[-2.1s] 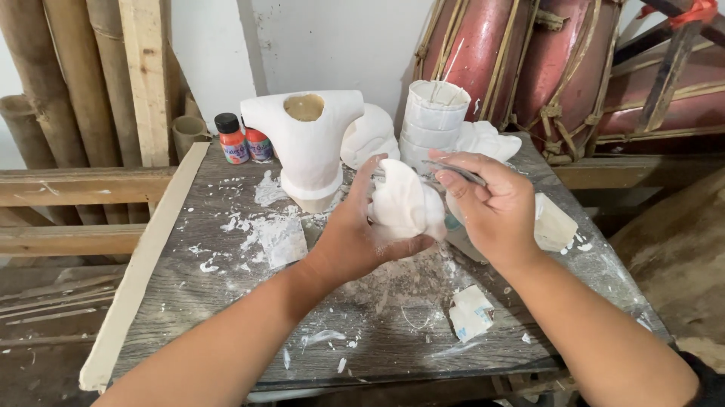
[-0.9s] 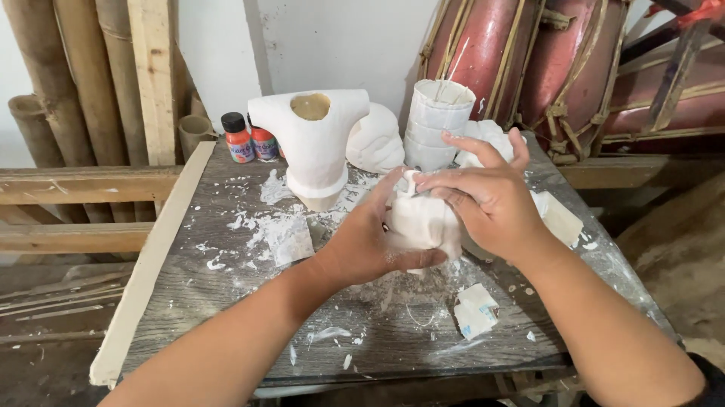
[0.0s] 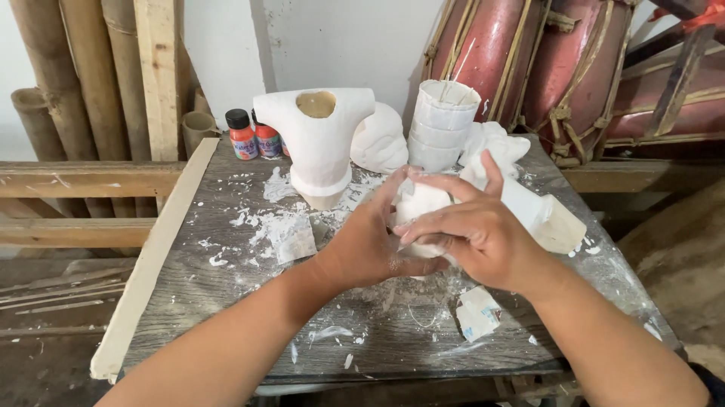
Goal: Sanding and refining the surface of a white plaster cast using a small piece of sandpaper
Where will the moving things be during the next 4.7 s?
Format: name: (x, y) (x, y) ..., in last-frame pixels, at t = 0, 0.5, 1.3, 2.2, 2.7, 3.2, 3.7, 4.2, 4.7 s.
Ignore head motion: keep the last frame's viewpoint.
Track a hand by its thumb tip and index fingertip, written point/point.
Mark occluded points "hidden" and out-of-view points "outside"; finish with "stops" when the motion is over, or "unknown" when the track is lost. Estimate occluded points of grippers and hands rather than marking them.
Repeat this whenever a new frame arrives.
white carved plaster cast: (421, 214) (420, 214) (422, 212) (429, 219) (422, 214) (420, 205) (419, 209) (417, 211) (414, 201)
small gray sandpaper piece: (402, 246) (400, 251) (399, 255) (426, 195) (415, 219) (407, 243) (402, 243) (409, 219) (490, 148)
left hand: (441, 270)/(429, 173) (441, 270)/(428, 174) (440, 271)/(428, 169) (440, 270)/(413, 167) (445, 268)/(416, 168) (440, 264)/(422, 165) (439, 266)/(428, 180) (441, 267)/(426, 170) (433, 251)/(396, 152)
right hand: (419, 244)/(407, 245) (418, 241)/(407, 250) (417, 248)/(408, 252) (443, 192)/(432, 195) (434, 220)/(419, 222) (419, 243)/(411, 241) (416, 243)/(409, 245) (427, 221)/(415, 227) (501, 145)/(491, 136)

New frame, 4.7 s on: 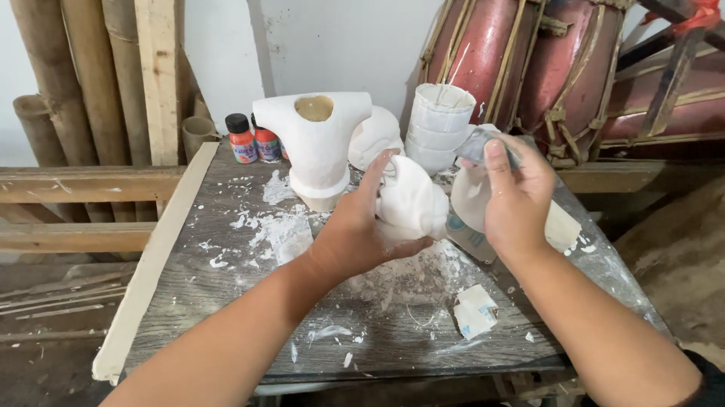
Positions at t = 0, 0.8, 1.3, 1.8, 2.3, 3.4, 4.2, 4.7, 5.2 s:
white carved plaster cast: (409, 200) (409, 195) (415, 176) (404, 198) (411, 208) (409, 212) (410, 216) (410, 219) (405, 215)
small gray sandpaper piece: (483, 148) (461, 158) (453, 161) (444, 163) (428, 164) (418, 171) (418, 184) (412, 187) (411, 199)
left hand: (428, 249)/(391, 153) (435, 246)/(389, 150) (435, 243)/(385, 139) (433, 247)/(393, 157) (434, 254)/(426, 187) (432, 256)/(425, 182) (433, 260)/(421, 178) (435, 265)/(423, 187) (425, 261)/(420, 193)
right hand: (493, 145)/(483, 136) (472, 160)/(454, 139) (449, 178)/(440, 141) (461, 167)/(446, 146) (443, 191)/(420, 173) (433, 199)/(417, 181) (448, 196)/(419, 170) (436, 193)/(415, 177) (424, 216)/(409, 202)

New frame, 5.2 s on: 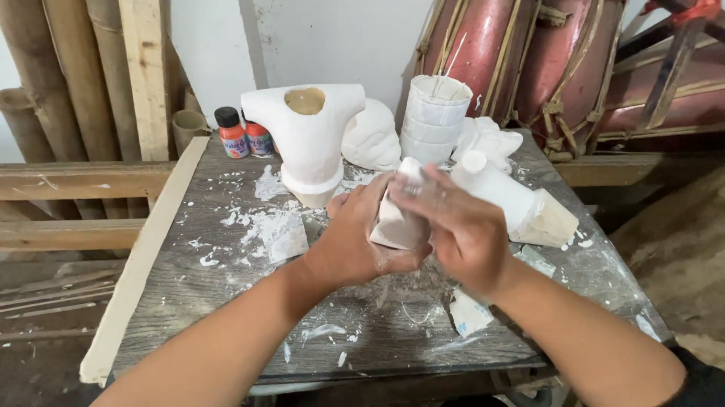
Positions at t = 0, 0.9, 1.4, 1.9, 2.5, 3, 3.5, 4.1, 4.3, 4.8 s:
white carved plaster cast: (400, 210) (406, 214) (400, 205) (396, 195) (396, 201) (394, 198) (394, 196) (413, 219) (412, 212) (401, 203)
small gray sandpaper piece: (406, 194) (411, 179) (393, 212) (395, 210) (415, 182) (401, 214) (403, 209) (442, 169) (458, 164) (449, 161)
left hand: (420, 257)/(415, 187) (431, 261)/(414, 175) (433, 255)/(415, 176) (417, 251)/(416, 187) (429, 256)/(421, 190) (423, 253)/(419, 182) (422, 251)/(419, 184) (428, 285)/(416, 178) (427, 283)/(414, 167) (419, 243)/(387, 140)
right hand: (419, 211)/(403, 197) (437, 188)/(427, 153) (418, 216)/(400, 192) (423, 228)/(406, 204) (435, 193)/(425, 155) (424, 236)/(404, 208) (420, 233)/(407, 203) (454, 188)/(455, 151) (469, 176)/(470, 133) (466, 146)/(472, 116)

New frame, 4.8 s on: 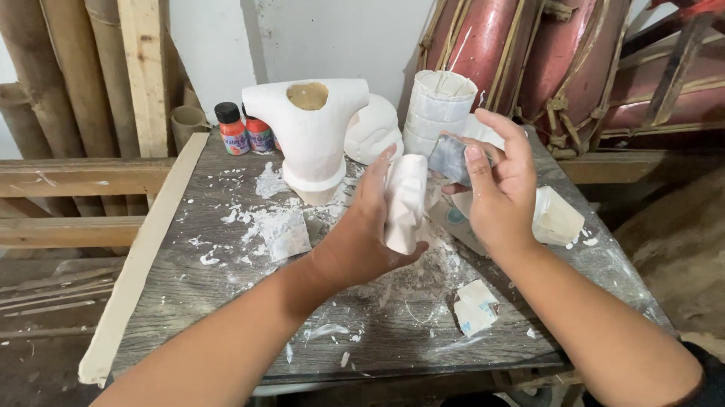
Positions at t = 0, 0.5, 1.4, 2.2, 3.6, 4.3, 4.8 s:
white carved plaster cast: (406, 202) (405, 200) (422, 195) (413, 206) (418, 211) (421, 219) (413, 202)
small gray sandpaper piece: (455, 159) (452, 160) (467, 152) (458, 165) (412, 204) (431, 162) (412, 202)
left hand: (424, 244)/(391, 138) (426, 251)/(390, 157) (426, 236)/(377, 154) (434, 239)/(404, 155) (429, 268)/(414, 188) (432, 275)/(417, 191) (425, 258)/(402, 179)
right hand: (473, 145)/(479, 114) (448, 155)/(453, 120) (481, 149)/(462, 142) (471, 157)/(455, 154) (426, 222)/(408, 221) (446, 193)/(418, 183) (429, 224)/(408, 218)

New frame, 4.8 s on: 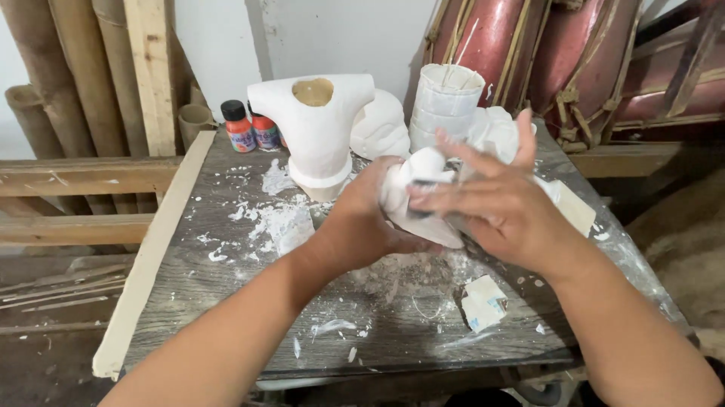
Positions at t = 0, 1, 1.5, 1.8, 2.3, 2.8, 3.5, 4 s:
white carved plaster cast: (421, 198) (412, 180) (414, 178) (417, 183) (401, 164) (385, 155) (400, 173) (387, 165)
small gray sandpaper piece: (420, 198) (418, 206) (422, 228) (408, 238) (480, 138) (425, 208) (471, 176) (418, 201)
left hand: (434, 254)/(411, 175) (427, 238)/(405, 167) (434, 237)/(400, 159) (423, 235)/(403, 165) (432, 216)/(375, 138) (425, 194)/(367, 134) (409, 170)/(378, 164) (389, 166)/(368, 168)
right hand: (438, 220)/(416, 214) (442, 228)/(417, 226) (444, 230)/(426, 224) (430, 231)/(412, 230) (486, 138)/(470, 131) (424, 192)/(420, 215) (473, 154)/(450, 158) (410, 232)/(407, 208)

